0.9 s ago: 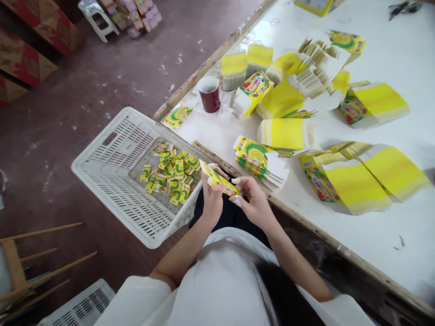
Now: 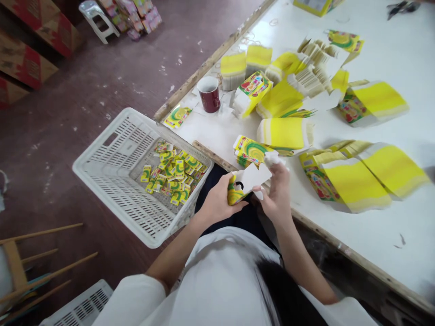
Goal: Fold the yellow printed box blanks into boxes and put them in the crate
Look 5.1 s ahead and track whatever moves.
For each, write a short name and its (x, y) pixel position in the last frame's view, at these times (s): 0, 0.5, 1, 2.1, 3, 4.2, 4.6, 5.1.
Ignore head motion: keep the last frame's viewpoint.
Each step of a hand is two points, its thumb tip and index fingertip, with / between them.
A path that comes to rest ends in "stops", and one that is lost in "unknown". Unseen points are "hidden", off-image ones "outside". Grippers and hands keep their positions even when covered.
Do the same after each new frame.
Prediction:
yellow printed box: (243, 186) (244, 190) (234, 187) hidden hidden hidden hidden hidden
yellow printed box: (252, 151) (252, 151) (252, 151) (254, 152) (208, 183) (239, 184) (244, 193) (238, 192)
left hand: (248, 204)/(239, 174) (247, 204)/(243, 181) (240, 198)/(232, 177) (203, 182)/(197, 173) (188, 182)/(215, 178) (247, 204)/(235, 177) (249, 208)/(244, 183) (238, 199)/(229, 177)
right hand: (252, 185)/(264, 163) (241, 188)/(238, 172) (244, 192)/(235, 174) (259, 163)/(265, 157) (218, 208)/(225, 196) (246, 191)/(262, 166) (240, 191)/(233, 176) (244, 195)/(233, 176)

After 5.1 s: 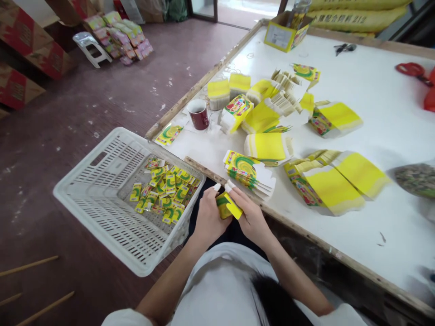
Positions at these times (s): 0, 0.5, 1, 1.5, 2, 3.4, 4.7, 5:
yellow printed box: (243, 167) (243, 167) (243, 167) (243, 167) (242, 164) (207, 197) (223, 192) (233, 209)
left hand: (230, 211)/(220, 190) (229, 216)/(224, 192) (231, 212)/(224, 189) (234, 212)/(225, 191) (174, 192)/(151, 181) (196, 188)/(209, 189) (204, 189)/(204, 178) (235, 234)/(230, 193)
right hand: (236, 207)/(224, 189) (237, 213)/(227, 204) (235, 205)/(227, 197) (232, 208)/(235, 183) (255, 175)/(255, 171) (216, 217)/(217, 204) (242, 199)/(230, 198) (243, 207)/(232, 206)

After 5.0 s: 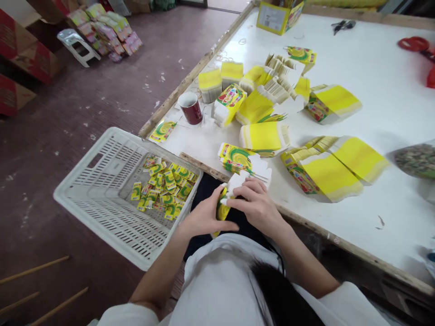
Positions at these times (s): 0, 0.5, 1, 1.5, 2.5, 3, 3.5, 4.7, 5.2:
yellow printed box: (226, 201) (236, 197) (230, 195) (227, 192) (214, 186) hidden hidden hidden hidden
yellow printed box: (239, 157) (239, 157) (239, 157) (239, 157) (239, 157) (237, 156) (201, 188) (188, 188) (186, 194)
left hand: (231, 226)/(225, 185) (235, 212)/(230, 188) (231, 209)/(228, 187) (224, 202)/(221, 185) (215, 197)/(206, 179) (189, 190)/(178, 179) (194, 195)/(218, 169) (172, 185)/(192, 174) (172, 187)/(192, 179)
right hand: (238, 199)/(227, 199) (232, 189)/(225, 175) (232, 201)/(227, 177) (235, 195)/(225, 180) (224, 190)/(228, 167) (246, 169)/(248, 163) (216, 202)/(223, 192) (195, 218)/(205, 194) (200, 217)/(202, 194)

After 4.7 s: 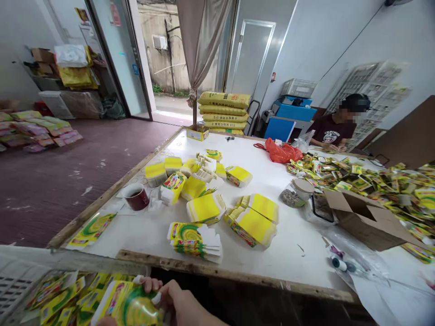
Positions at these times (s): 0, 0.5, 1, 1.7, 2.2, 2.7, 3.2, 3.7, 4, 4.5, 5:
yellow printed box: (133, 304) (129, 318) outside outside outside (201, 305) (189, 319) (184, 315) (182, 314) (102, 325) hidden
left hand: (108, 311)/(139, 279) (108, 315)/(139, 287) outside outside/(150, 316) outside/(152, 312) outside/(189, 296) outside/(187, 299) outside/(183, 300) outside/(182, 294) (144, 321)/outside (173, 310)/(165, 287)
right hand: outside/(158, 306) outside/(153, 308) outside outside (205, 313)/(190, 323) (202, 296)/(192, 280) (199, 320)/(181, 303) (198, 318)/(185, 313) (196, 324)/(187, 313) (206, 251)/(206, 243) (200, 251)/(205, 245)

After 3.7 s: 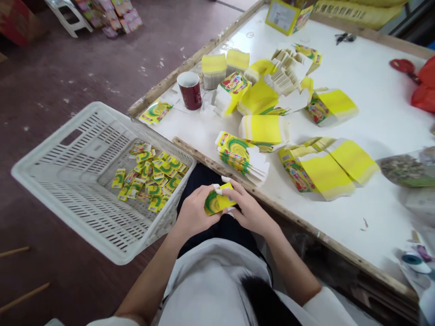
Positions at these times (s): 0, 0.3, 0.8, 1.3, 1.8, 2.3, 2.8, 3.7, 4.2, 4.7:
yellow printed box: (220, 199) (219, 198) (159, 171) hidden hidden hidden hidden hidden hidden hidden
yellow printed box: (237, 149) (237, 149) (237, 149) (237, 151) (188, 195) (187, 192) (200, 188) (219, 197) (223, 200) (217, 199)
left hand: (220, 209)/(218, 190) (220, 209)/(218, 186) (187, 186)/(147, 170) (211, 191)/(205, 175) (175, 188)/(196, 188) (173, 197)/(198, 187) (180, 198)/(205, 180) (229, 217)/(216, 185) (221, 214)/(221, 190) (216, 209)/(215, 189)
right hand: (227, 207)/(218, 198) (225, 209)/(219, 199) (249, 167)/(251, 161) (243, 165)/(251, 162) (200, 220)/(210, 206) (204, 212)/(202, 203) (208, 206)/(211, 195) (231, 200)/(237, 175) (222, 204)/(216, 183) (225, 206)/(214, 198)

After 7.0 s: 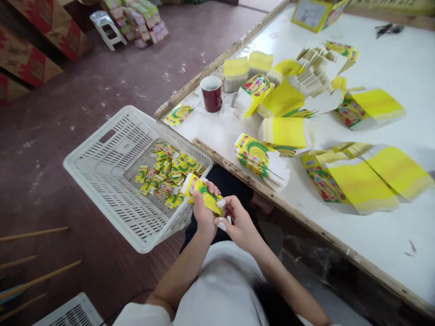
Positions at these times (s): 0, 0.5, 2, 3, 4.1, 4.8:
yellow printed box: (205, 196) (225, 192) (237, 198) hidden hidden hidden
yellow printed box: (256, 153) (256, 153) (256, 153) (227, 180) (246, 202) (244, 198)
left hand: (190, 189)/(212, 191) (196, 187)/(203, 172) (234, 209)/(233, 190) (205, 201)/(217, 178) (244, 222)/(241, 192) (234, 208)/(236, 187)
right hand: (215, 217)/(222, 208) (246, 198)/(239, 199) (241, 210)/(237, 198) (240, 194)/(248, 186) (249, 202)/(265, 180) (249, 203)/(249, 180)

